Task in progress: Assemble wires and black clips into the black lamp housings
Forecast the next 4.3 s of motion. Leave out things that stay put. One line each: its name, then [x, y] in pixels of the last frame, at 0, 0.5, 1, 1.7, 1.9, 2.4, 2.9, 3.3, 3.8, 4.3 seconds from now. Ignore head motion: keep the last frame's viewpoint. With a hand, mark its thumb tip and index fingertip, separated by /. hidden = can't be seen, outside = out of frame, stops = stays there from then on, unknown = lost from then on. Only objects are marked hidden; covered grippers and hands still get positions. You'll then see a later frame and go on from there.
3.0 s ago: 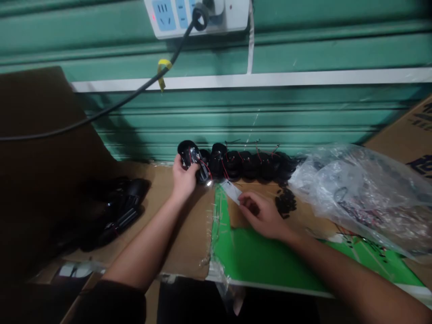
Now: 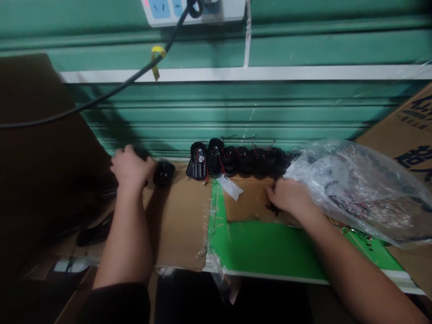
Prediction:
long curved black lamp housing with wires: hidden [140, 155] [141, 155] [127, 142] [162, 152] [234, 199] [236, 203] [232, 203] [230, 200] [226, 198]
left hand: [154, 161]/[142, 153] [150, 155]/[141, 148] [150, 156]/[137, 143] [131, 138]/[110, 123] [148, 134]/[153, 127] [232, 176]/[237, 176] [242, 190]/[242, 192] [242, 199]/[239, 193] [239, 197]/[237, 192] [230, 193]/[238, 200]
right hand: [268, 186]/[279, 189] [267, 189]/[277, 191] [267, 191]/[276, 192] [266, 193]/[270, 190] [261, 197]/[260, 194] [255, 195]/[256, 195] [256, 199]/[255, 198] [257, 196]/[260, 197] [254, 192]/[253, 191] [242, 196]/[242, 194]

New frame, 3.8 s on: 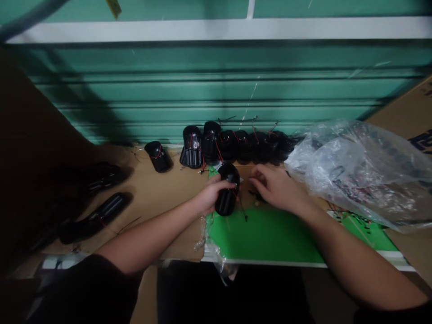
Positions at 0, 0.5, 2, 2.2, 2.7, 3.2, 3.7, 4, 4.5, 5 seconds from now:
left hand: [237, 186]/[235, 180] [228, 182]/[236, 189] [233, 186]/[227, 185] [235, 186]/[228, 186] [232, 177]/[235, 180] [229, 178]/[239, 183] [231, 183]/[240, 183] [232, 182]/[240, 182] [233, 184]/[238, 183] [234, 184]/[238, 185]
right hand: [253, 180]/[252, 179] [241, 186]/[240, 183] [244, 216]/[239, 215] [245, 212]/[239, 211] [245, 207]/[238, 206] [246, 192]/[249, 192] [244, 185]/[241, 179] [247, 184]/[243, 177] stops

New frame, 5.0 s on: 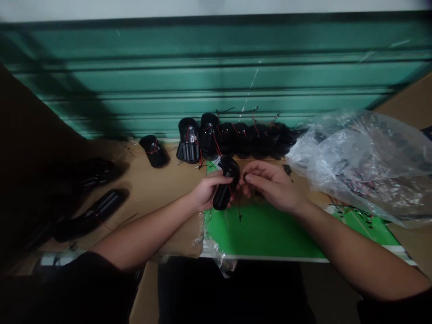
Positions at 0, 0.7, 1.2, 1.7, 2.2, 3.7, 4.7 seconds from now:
left hand: [232, 179]/[236, 180] [233, 181]/[236, 181] [235, 181]/[236, 182] [237, 181]/[236, 179] [239, 181]/[235, 177] [242, 178]/[232, 173] [240, 179]/[232, 174]
right hand: [246, 178]/[243, 175] [244, 178]/[242, 176] [241, 184]/[238, 180] [239, 182]/[241, 178] stops

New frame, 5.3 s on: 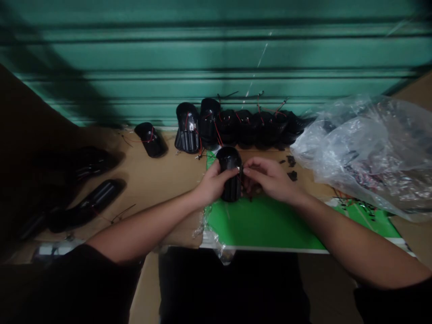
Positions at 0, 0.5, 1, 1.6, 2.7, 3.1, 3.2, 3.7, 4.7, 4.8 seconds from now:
right hand: [241, 171]/[243, 173] [240, 173]/[245, 174] [243, 175]/[248, 178] [240, 185]/[254, 182] [246, 173]/[239, 169] [247, 172]/[240, 167] [247, 172]/[241, 168] [246, 173]/[243, 172] [247, 170]/[245, 169] [247, 170]/[245, 169]

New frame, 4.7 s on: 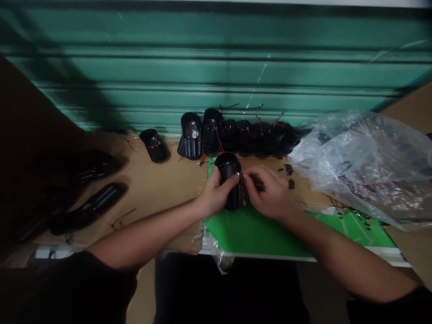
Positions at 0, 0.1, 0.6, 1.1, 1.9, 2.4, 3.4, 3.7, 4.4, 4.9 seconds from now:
right hand: [247, 177]/[245, 176] [247, 177]/[246, 175] [247, 177]/[244, 176] [246, 178]/[244, 177] [247, 177]/[245, 176] [245, 178]/[245, 175] [241, 178]/[234, 162] [242, 177]/[232, 165] [244, 178]/[235, 165] [243, 176]/[241, 169]

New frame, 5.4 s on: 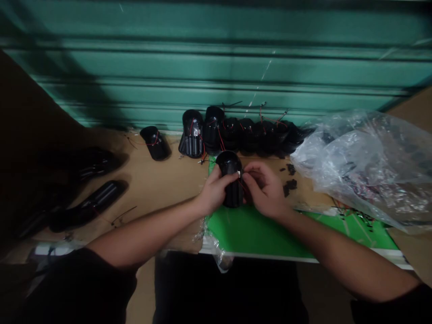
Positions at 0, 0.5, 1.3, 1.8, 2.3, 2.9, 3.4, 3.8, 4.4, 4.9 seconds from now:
long curved black lamp housing with wires: [231, 178] [231, 179] [233, 187] [240, 186] [292, 117] [280, 130] stops
short black lamp housing with wires: [155, 143] [155, 143] [155, 143] [155, 143] [155, 143] [156, 135] [157, 128] [162, 101] [234, 159] [235, 167]
left hand: [241, 174]/[232, 168] [243, 175]/[231, 165] [241, 174]/[240, 174] [220, 153]/[236, 168] [230, 168]/[227, 172] [174, 138]/[158, 130] [169, 137]/[155, 122] [176, 117]/[144, 105] [241, 179]/[221, 156] [244, 186]/[230, 155]
right hand: [244, 175]/[244, 173] [245, 175]/[243, 175] [245, 186]/[244, 153] [262, 197]/[275, 180] [299, 131]/[307, 118] [293, 140]/[299, 122] [258, 175]/[258, 175] [261, 172]/[260, 175] [251, 170]/[251, 169] [249, 176]/[250, 172]

